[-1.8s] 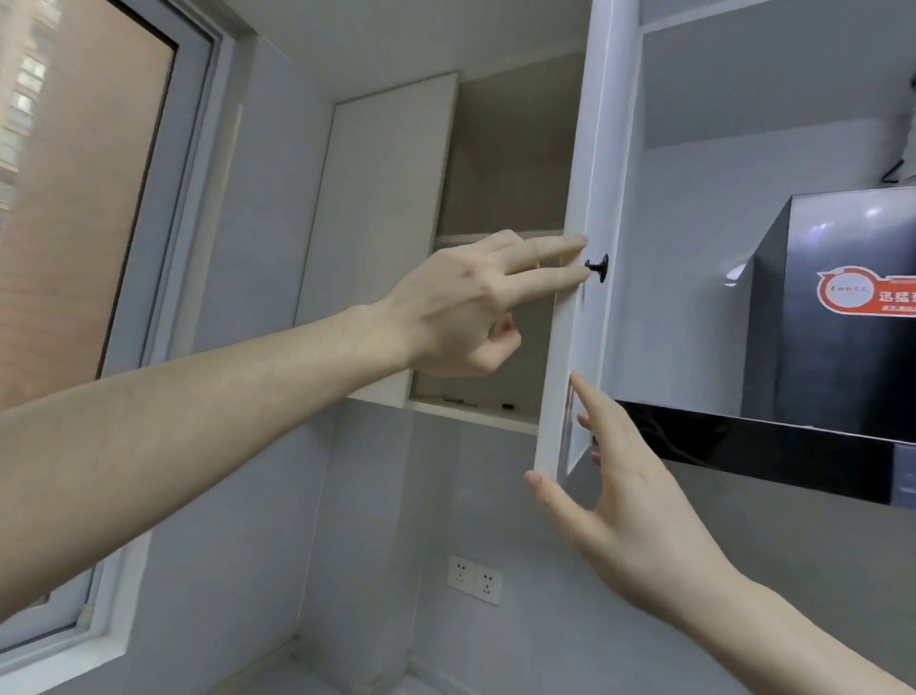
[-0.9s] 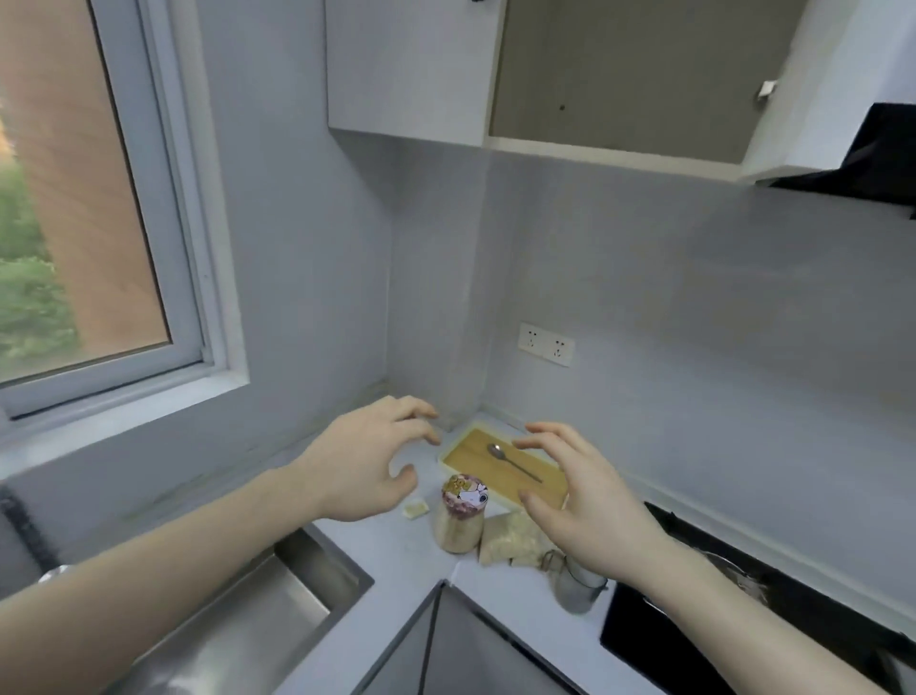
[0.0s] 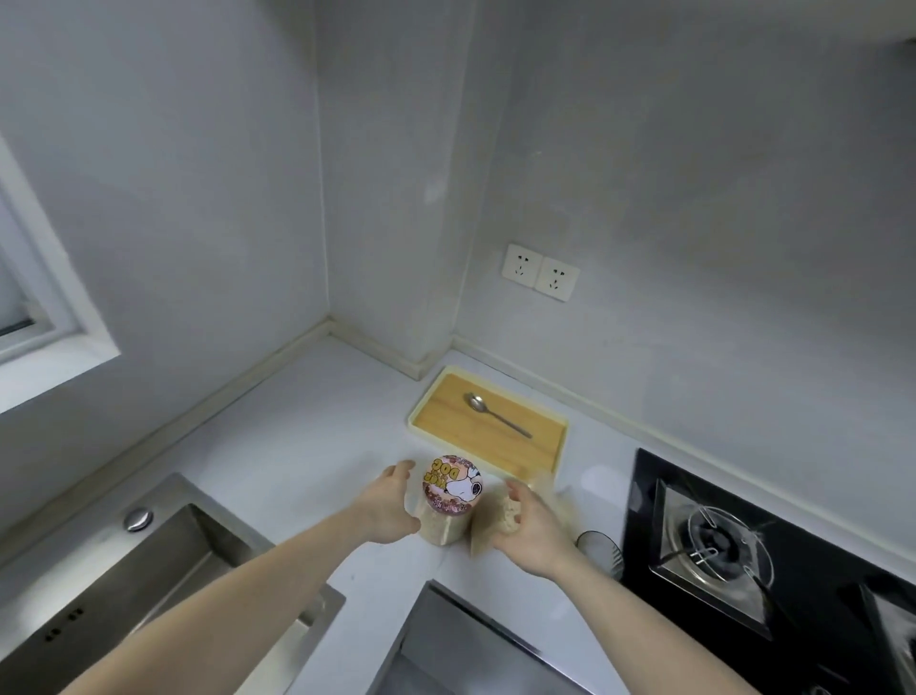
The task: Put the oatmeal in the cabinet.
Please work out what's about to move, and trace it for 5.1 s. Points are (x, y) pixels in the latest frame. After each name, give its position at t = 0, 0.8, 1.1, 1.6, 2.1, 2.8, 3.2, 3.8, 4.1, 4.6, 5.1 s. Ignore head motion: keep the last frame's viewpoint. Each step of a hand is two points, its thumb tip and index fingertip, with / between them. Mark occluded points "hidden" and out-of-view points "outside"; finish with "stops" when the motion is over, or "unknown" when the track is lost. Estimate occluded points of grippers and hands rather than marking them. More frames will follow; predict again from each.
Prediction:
oatmeal jar with cartoon lid: (449, 502) (450, 494) (457, 461) (491, 302) outside outside outside outside outside outside outside
left hand: (414, 524)/(411, 461) (444, 523)/(440, 468) (449, 497)/(449, 434) (485, 321)/(484, 250) outside outside outside outside outside outside outside
right hand: (493, 532)/(508, 482) (442, 528)/(460, 479) (458, 501)/(466, 447) (507, 308)/(531, 241) outside outside outside outside outside outside outside

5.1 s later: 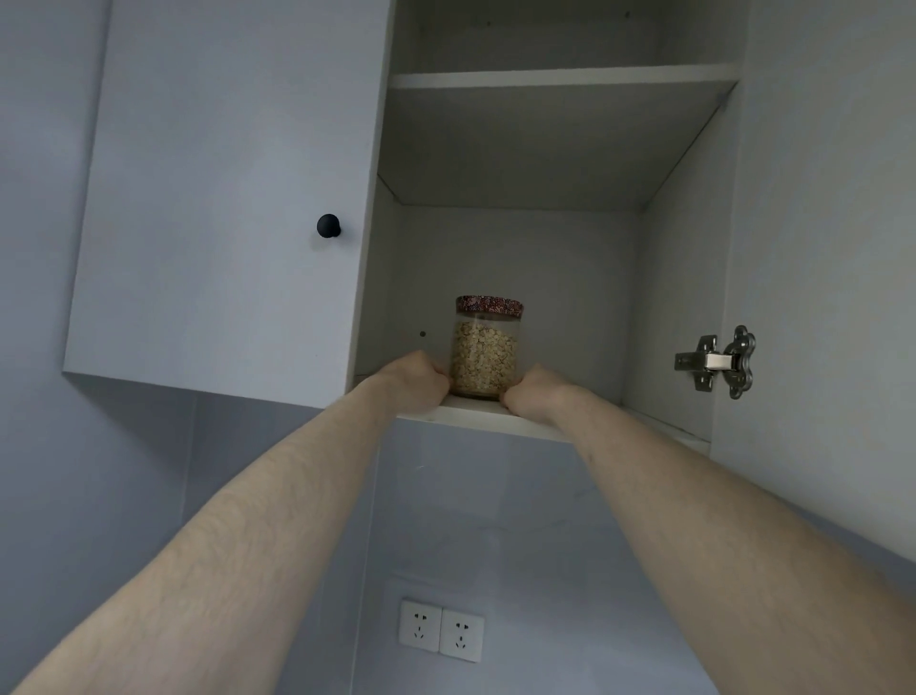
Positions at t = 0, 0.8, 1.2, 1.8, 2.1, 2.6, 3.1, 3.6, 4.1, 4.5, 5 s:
left hand: (435, 384)/(436, 403) (442, 387)/(448, 392) (418, 510)/(442, 419) outside outside outside outside outside outside outside outside
right hand: (512, 398)/(515, 407) (499, 388)/(510, 429) (503, 450)/(519, 408) outside outside outside outside outside outside outside outside

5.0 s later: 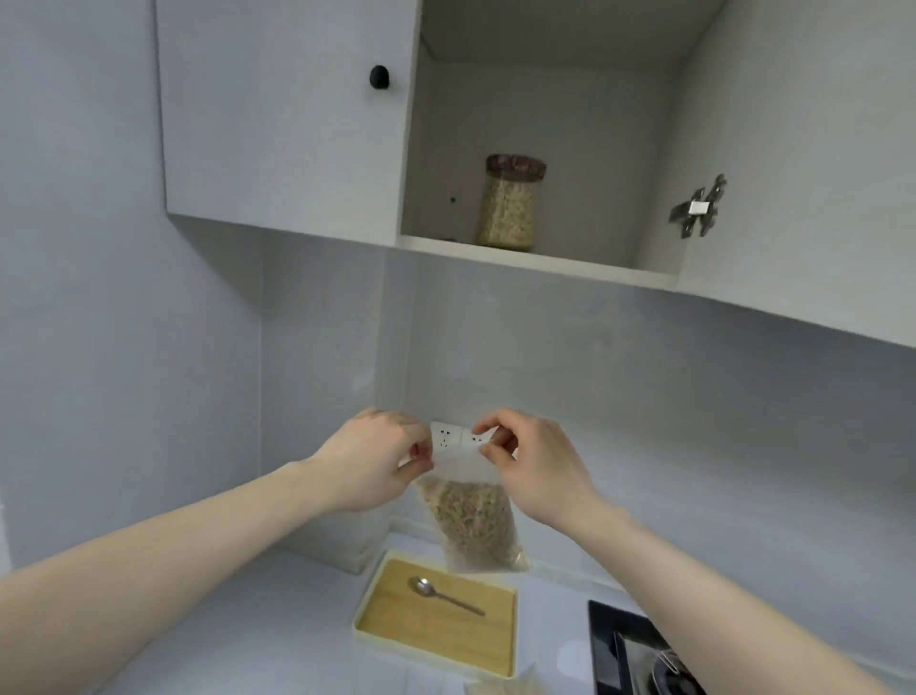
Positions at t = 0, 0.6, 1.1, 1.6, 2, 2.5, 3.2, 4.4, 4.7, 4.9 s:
clear zip bag of oatmeal: (469, 513) (481, 297) (484, 197) (539, 193) (548, 194) (545, 210) (540, 209) (549, 211) stops
left hand: (430, 459)/(420, 458) (453, 207)/(445, 213) (491, 81)/(497, 84) (529, 106)/(504, 92) (523, 175)/(516, 177) (532, 215)/(522, 196) (520, 223)/(512, 221) (459, 375)/(498, 327) (408, 526)/(437, 483) (386, 647)/(417, 602)
right hand: (485, 445)/(477, 438) (530, 215)/(527, 198) (569, 127)/(563, 161) (595, 113)/(578, 131) (599, 126)/(586, 143) (564, 193)/(563, 183) (566, 201)/(559, 201) (526, 327)/(528, 288) (518, 503)/(506, 469) (525, 627)/(512, 591)

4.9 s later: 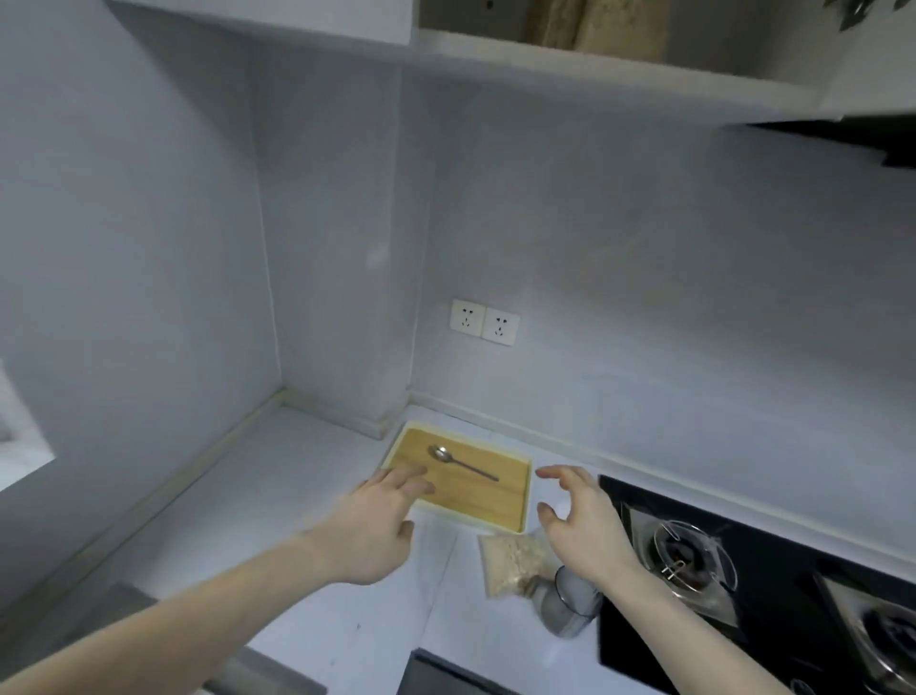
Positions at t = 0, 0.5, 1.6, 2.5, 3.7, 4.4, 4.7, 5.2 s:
clear zip bag of oatmeal: (515, 563) (515, 563) (499, 549) (446, 584) (466, 513) (509, 201) (555, 64) outside
left hand: (404, 519)/(435, 480) (393, 661)/(404, 615) outside/(405, 614) (365, 693)/(406, 614) (431, 472)/(428, 473) (483, 73)/(480, 75) outside outside
right hand: (544, 509)/(534, 475) (501, 638)/(517, 616) (490, 578)/(493, 588) (485, 561)/(477, 570) (487, 471)/(481, 477) (574, 91)/(572, 102) outside outside

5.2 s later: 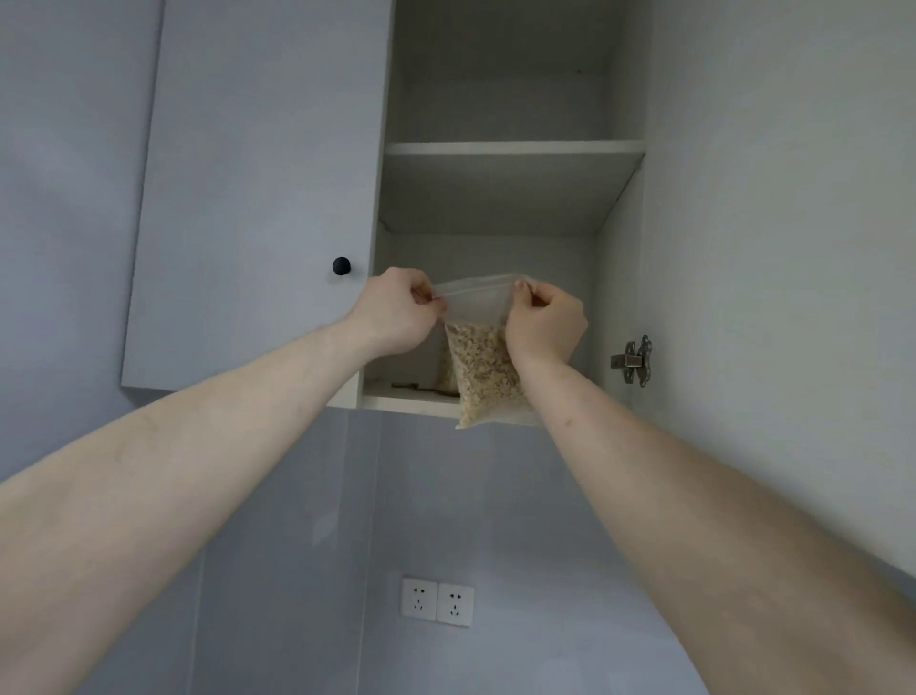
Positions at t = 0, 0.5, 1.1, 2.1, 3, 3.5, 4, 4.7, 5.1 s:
white cabinet door with black knob: (780, 244) (780, 244) (780, 244) (780, 244) (780, 244) (780, 244) (780, 244) outside (814, 120)
clear zip bag of oatmeal: (485, 358) (494, 331) (502, 351) (502, 352) (499, 347) (525, 339) (525, 339) (525, 339) hidden
left hand: (441, 298)/(433, 309) (459, 270)/(459, 269) (488, 350)/(463, 335) (484, 367)/(480, 335) (473, 390)/(478, 356) (442, 472)/(459, 396) (579, 527)/(575, 419) outside (725, 448)/(650, 404)
right hand: (525, 281)/(517, 282) (543, 271)/(528, 280) (532, 337)/(545, 311) (509, 376)/(519, 337) (510, 385)/(516, 347) (496, 458)/(508, 400) (579, 662)/(536, 562) outside (905, 600)/(869, 473)

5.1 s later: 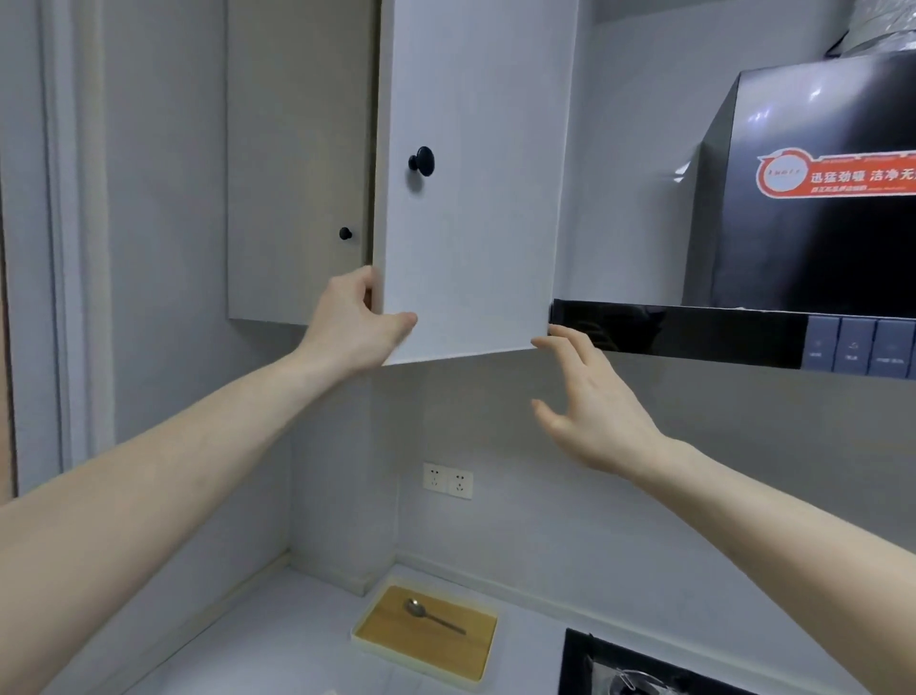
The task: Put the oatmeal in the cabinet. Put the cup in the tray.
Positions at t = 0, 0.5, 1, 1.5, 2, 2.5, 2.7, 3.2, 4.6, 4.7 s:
white cabinet door with black knob: (472, 165) (432, 177) (434, 206) (438, 221) (440, 259) (437, 278) (437, 278) (437, 278) hidden hidden
left hand: (410, 317)/(396, 303) (337, 307)/(329, 299) (346, 311)/(339, 303) (402, 349)/(390, 293) (405, 368)/(403, 307) (406, 405)/(426, 351) (415, 481)/(436, 427) outside/(381, 658) unknown
right hand: (539, 399)/(538, 341) (493, 348)/(484, 289) (496, 359)/(491, 295) (489, 353)/(493, 306) (485, 350)/(495, 307) (474, 374)/(487, 321) (451, 449)/(465, 399) (464, 688)/(462, 624) unknown

